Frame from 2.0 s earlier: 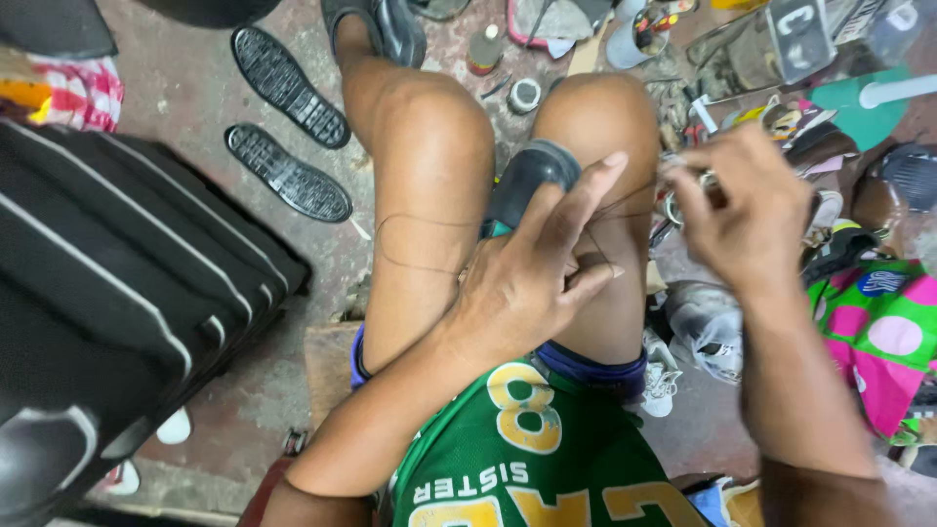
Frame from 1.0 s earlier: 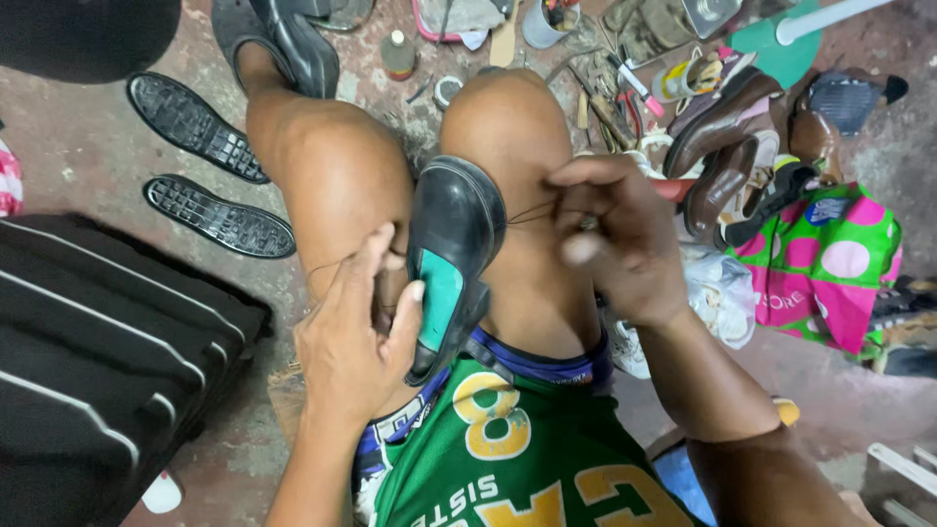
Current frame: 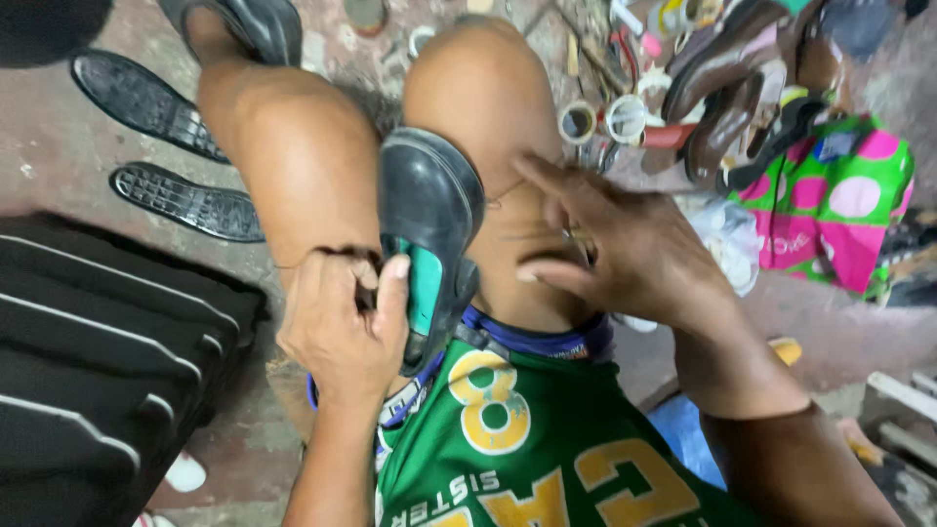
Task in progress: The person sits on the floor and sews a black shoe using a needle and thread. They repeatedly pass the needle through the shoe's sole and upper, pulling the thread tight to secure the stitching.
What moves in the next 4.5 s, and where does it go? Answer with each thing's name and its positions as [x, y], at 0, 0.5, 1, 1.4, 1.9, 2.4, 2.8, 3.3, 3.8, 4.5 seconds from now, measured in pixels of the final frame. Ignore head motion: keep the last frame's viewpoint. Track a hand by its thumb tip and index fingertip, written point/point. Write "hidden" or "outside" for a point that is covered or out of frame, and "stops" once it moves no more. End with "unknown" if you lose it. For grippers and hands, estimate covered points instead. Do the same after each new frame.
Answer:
black shoe with teal insole: [427, 242] [419, 242] [411, 238] [421, 223] [420, 240] [418, 233] [422, 234] [421, 231] [410, 245] [424, 238]
wooden-handled sewing awl: [571, 234] [572, 195] [462, 204] [564, 158] [515, 217] [485, 207] [449, 198] [438, 200] [514, 183] [536, 184]
black thread: [502, 192] [495, 206] [284, 265] [305, 256] [510, 146] [510, 146] [510, 146] [510, 146] [341, 300] [368, 285]
left hand: [398, 251]/[365, 269] [388, 277]/[381, 270] [423, 267]/[401, 303] [459, 278]/[431, 259] [449, 285]/[430, 223] [449, 286]/[436, 235] [449, 288]/[435, 241] [448, 286]/[434, 233] [291, 317]/[304, 310] [319, 312]/[316, 306]
right hand: [514, 276]/[520, 145] [517, 200]/[533, 207] [410, 193]/[442, 204] [577, 121]/[544, 136] [516, 219]/[485, 194] [507, 213]/[466, 188] [492, 206]/[464, 190] [478, 198]/[463, 194] [471, 202]/[486, 187] [490, 193]/[507, 183]

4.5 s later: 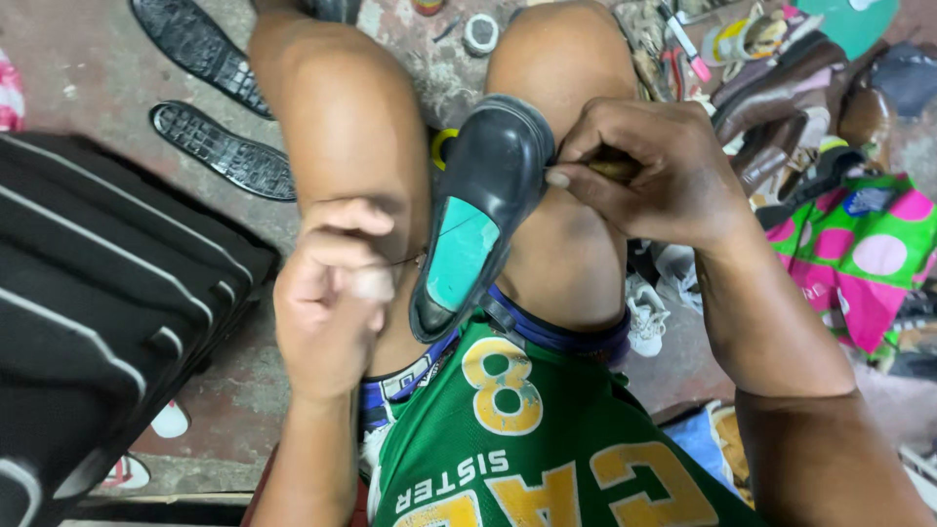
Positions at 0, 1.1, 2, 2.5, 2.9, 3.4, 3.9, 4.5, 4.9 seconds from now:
black shoe with teal insole: [480, 209] [462, 203] [444, 212] [465, 205] [465, 220] [472, 234] [452, 218] [452, 218] [467, 215]
wooden-handled sewing awl: [603, 170] [514, 172] [495, 192] [512, 181] [564, 171] [637, 210] [740, 170] [836, 133] [887, 113]
black thread: [425, 246] [347, 244] [342, 246] [336, 247] [336, 256] [546, 200] [548, 201] [402, 239] [569, 206]
left hand: [374, 265]/[369, 259] [449, 227]/[463, 221] [448, 230]/[461, 210] [462, 234]/[462, 259] [457, 245]/[462, 269] [476, 274]/[445, 231] [515, 232]/[505, 198] [563, 279]/[565, 158] [577, 276]/[540, 146]
right hand: [554, 173]/[574, 165] [466, 176]/[463, 157] [495, 210]/[508, 185] [521, 199]/[540, 174] [524, 200]/[608, 158] [584, 208]/[656, 198] [541, 235]/[553, 199] [583, 224]/[582, 199] [837, 119]/[850, 116]

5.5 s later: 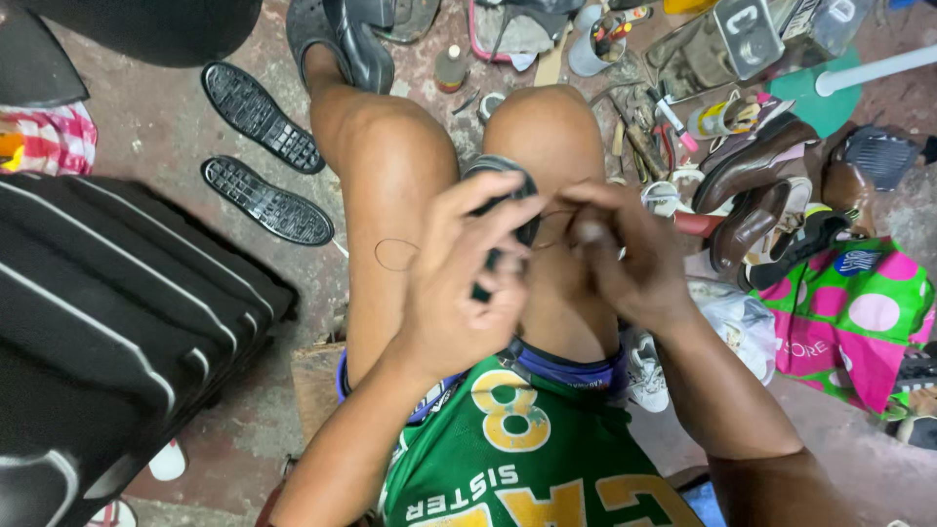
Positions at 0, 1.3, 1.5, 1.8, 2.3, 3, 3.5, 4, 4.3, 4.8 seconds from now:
black shoe with teal insole: [501, 227] [476, 241] [480, 240] [479, 236] [460, 230] [477, 238] [480, 240] [473, 244] [473, 243] [477, 235]
wooden-handled sewing awl: hidden [598, 243] [562, 223] [594, 214] [521, 205] [643, 197] [564, 224] [521, 211] [522, 205] [507, 204]
black thread: [553, 220] [421, 214] [431, 209] [548, 202] [418, 218] [558, 176] [584, 173] [584, 173] [584, 173] hidden
left hand: [500, 266]/[510, 191] [459, 249]/[425, 248] [452, 244]/[421, 275] [437, 250]/[423, 289] [472, 256]/[458, 271] [490, 288]/[487, 245] [485, 293]/[490, 240] stops
right hand: [603, 226]/[593, 191] [552, 271]/[569, 160] [528, 256]/[549, 163] [551, 217]/[566, 205] [478, 196]/[501, 204] [644, 164]/[617, 165] [563, 229]/[542, 203] [564, 232]/[533, 201] [571, 237]/[537, 199] [557, 219]/[531, 201]

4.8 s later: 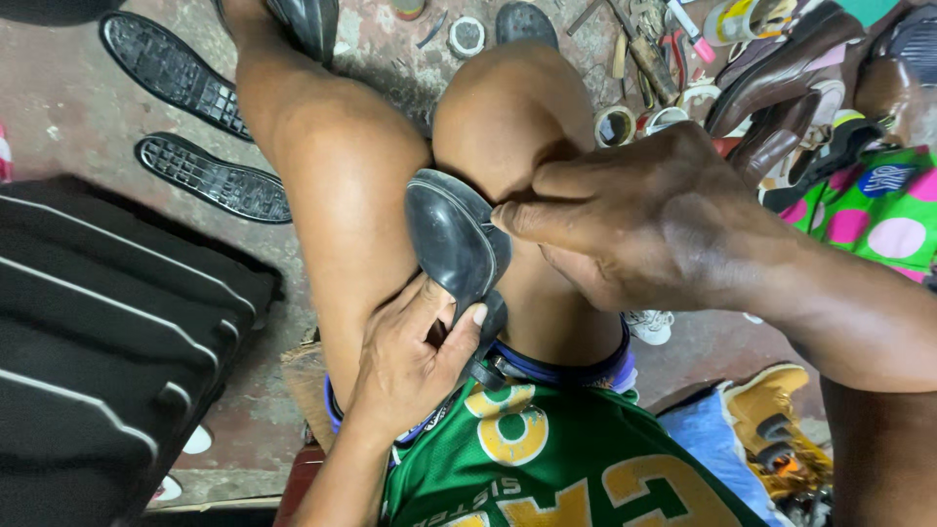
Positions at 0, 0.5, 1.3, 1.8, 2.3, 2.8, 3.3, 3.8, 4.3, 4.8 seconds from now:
black shoe with teal insole: [458, 249] [456, 247] [505, 233] [518, 223] [474, 236] [475, 233] [475, 232] [464, 222] [473, 227] [477, 234]
wooden-handled sewing awl: [489, 224] [531, 220] [645, 193] [653, 220] [556, 239] [559, 236] [548, 235] [542, 212] [628, 178] [668, 231]
black thread: hidden hidden [276, 288] hidden hidden hidden hidden [537, 205] [551, 205] [567, 231]
left hand: [475, 317]/[471, 254] [469, 313]/[457, 293] [422, 284]/[408, 272] [474, 281]/[488, 261] [474, 267]/[492, 239] [473, 267]/[495, 249] [478, 270]/[499, 257] [469, 265]/[487, 248] [464, 288]/[479, 263] [560, 300]/[542, 271]
right hand: [552, 237]/[518, 220] [510, 226]/[527, 220] [603, 190]/[621, 193] [602, 214]/[614, 211] [554, 248]/[562, 231] [558, 253]/[570, 237] [546, 251]/[567, 237] [539, 237]/[595, 208] [581, 201]/[661, 174] [600, 250]/[671, 229]

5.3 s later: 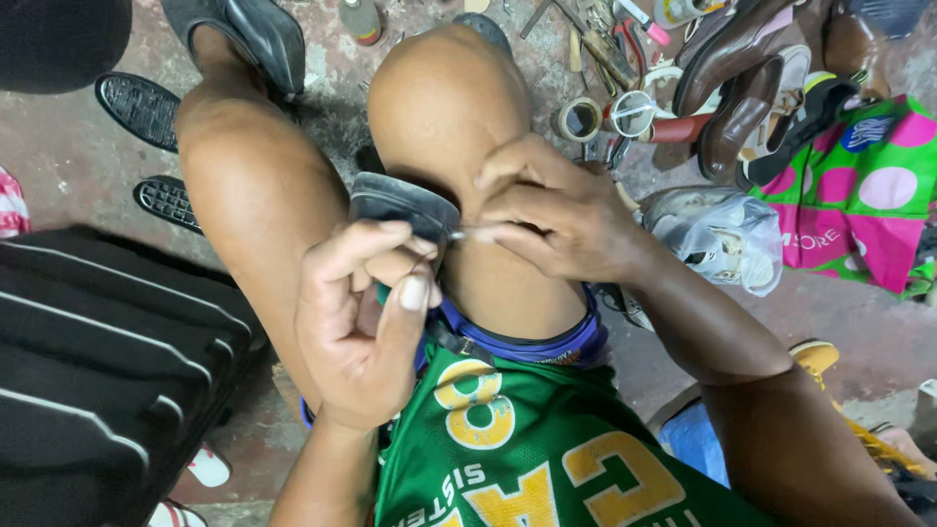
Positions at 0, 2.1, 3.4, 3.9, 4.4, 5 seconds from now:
black shoe with teal insole: [406, 227] [403, 215] [410, 240] [409, 241] [408, 244] [402, 253]
wooden-handled sewing awl: [476, 234] hidden [496, 184] [494, 194] [493, 203] [495, 224]
black thread: [451, 239] [484, 231] hidden [351, 301] [320, 294] [333, 283]
left hand: [419, 275]/[393, 225] [496, 269]/[417, 165] [374, 270]/[330, 246] [300, 331]/[287, 383] [256, 323]/[254, 368] [307, 310]/[296, 352]

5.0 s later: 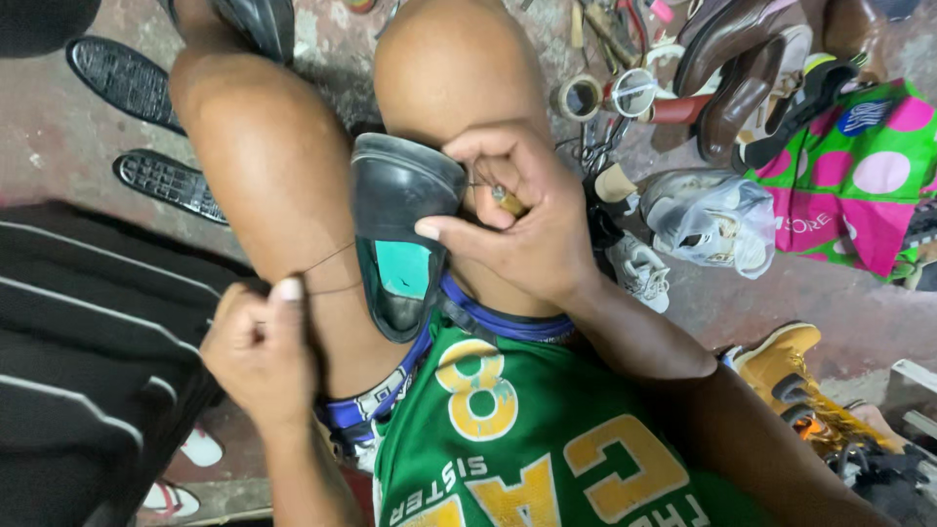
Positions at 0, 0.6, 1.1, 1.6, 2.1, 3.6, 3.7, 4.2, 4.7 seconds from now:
black shoe with teal insole: [403, 227] [404, 224] [392, 239] [390, 234] [390, 239] [426, 233] stops
wooden-handled sewing awl: [502, 196] [500, 196] [524, 203] [555, 188] [466, 171] [479, 202] [474, 200] [478, 201] [482, 198]
black thread: [331, 259] [265, 266] [477, 183] [482, 194] [282, 287] [521, 132] stops
left hand: [304, 287]/[294, 330] [387, 266]/[330, 226] [353, 252]/[341, 310] [379, 266]/[375, 265] [406, 260]/[399, 283] [409, 298]/[423, 237] [409, 295]/[420, 237] [418, 292]/[417, 250] [433, 302]/[428, 267]
right hand: [420, 233]/[441, 155] [429, 239]/[443, 140] [473, 267]/[476, 147] [510, 205]/[518, 207] [428, 169]/[450, 188] [520, 215]/[491, 189] [519, 214]/[489, 190] [524, 211]/[488, 188] [533, 213]/[501, 192]

